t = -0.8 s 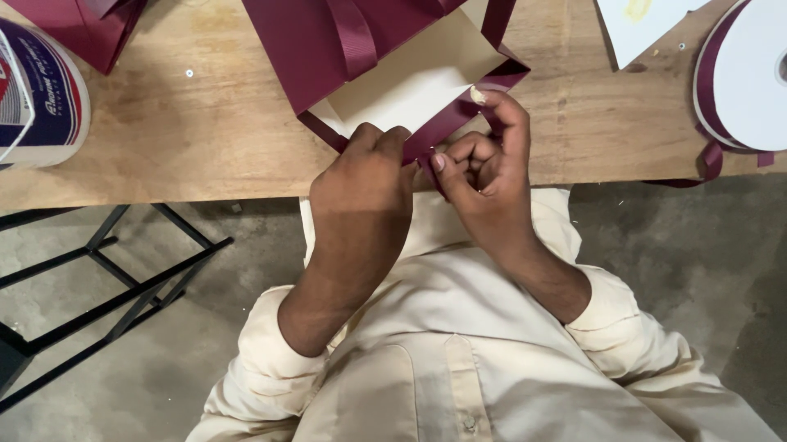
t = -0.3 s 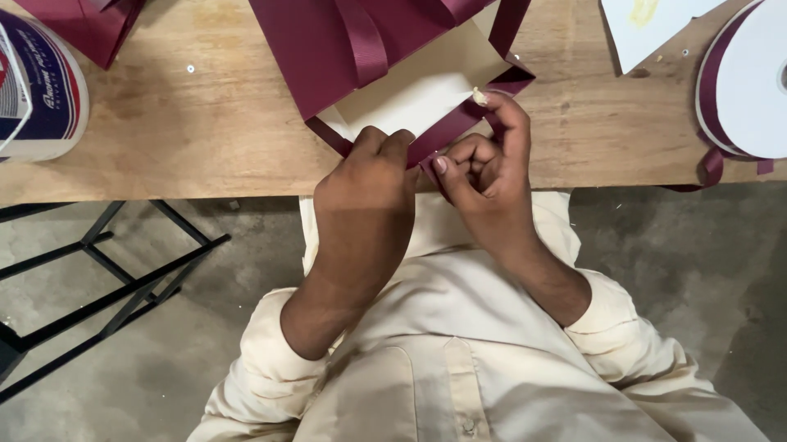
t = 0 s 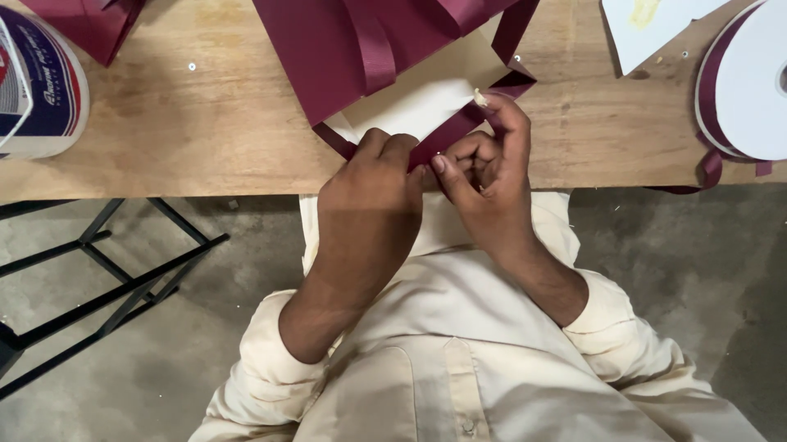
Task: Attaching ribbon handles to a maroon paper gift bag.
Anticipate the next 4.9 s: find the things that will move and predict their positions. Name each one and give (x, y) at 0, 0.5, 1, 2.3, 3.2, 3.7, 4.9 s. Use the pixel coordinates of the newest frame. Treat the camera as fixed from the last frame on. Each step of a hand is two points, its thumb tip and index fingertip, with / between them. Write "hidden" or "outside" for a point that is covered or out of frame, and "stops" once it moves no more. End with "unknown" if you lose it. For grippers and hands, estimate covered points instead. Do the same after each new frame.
maroon paper gift bag: (391, 68) (380, 75) (381, 74) (379, 67) (374, 63) stops
maroon satin ribbon handle: (437, 174) (434, 170) (466, 183) (451, 172) (449, 173) (460, 184) (521, 149)
left hand: (425, 171)/(409, 153) (405, 159)/(396, 161) (410, 158)/(397, 159) (408, 145)/(400, 136) (424, 150)/(416, 150) (421, 149)/(423, 134) (407, 140)/(415, 119)
right hand: (440, 160)/(481, 98) (445, 163)/(496, 111) (434, 170)/(489, 106) (461, 188)/(568, 127) (461, 196)/(553, 141) (473, 192)/(571, 145) (518, 174)/(591, 91)

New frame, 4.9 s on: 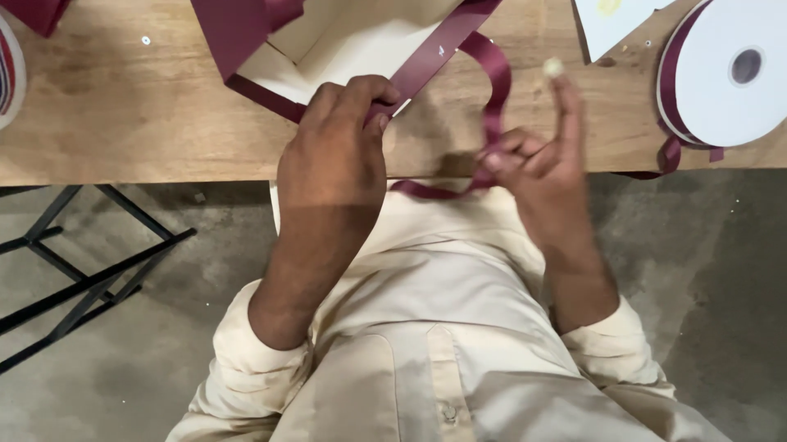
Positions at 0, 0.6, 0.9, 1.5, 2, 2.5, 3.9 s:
maroon satin ribbon handle: (492, 133) (466, 141) (474, 139) (476, 142) (460, 94) (458, 86) (435, 147)
left hand: (381, 116)/(389, 93) (385, 116)/(392, 92) (391, 114)/(396, 94) (390, 121)/(386, 87) (386, 124)/(386, 110) (388, 126)/(383, 109) (380, 140)/(371, 137)
right hand: (489, 157)/(558, 75) (502, 142)/(556, 107) (455, 221)/(455, 207) (431, 213)/(438, 194) (435, 132)/(510, 60) (425, 121)/(498, 57) (440, 123)/(460, 89)

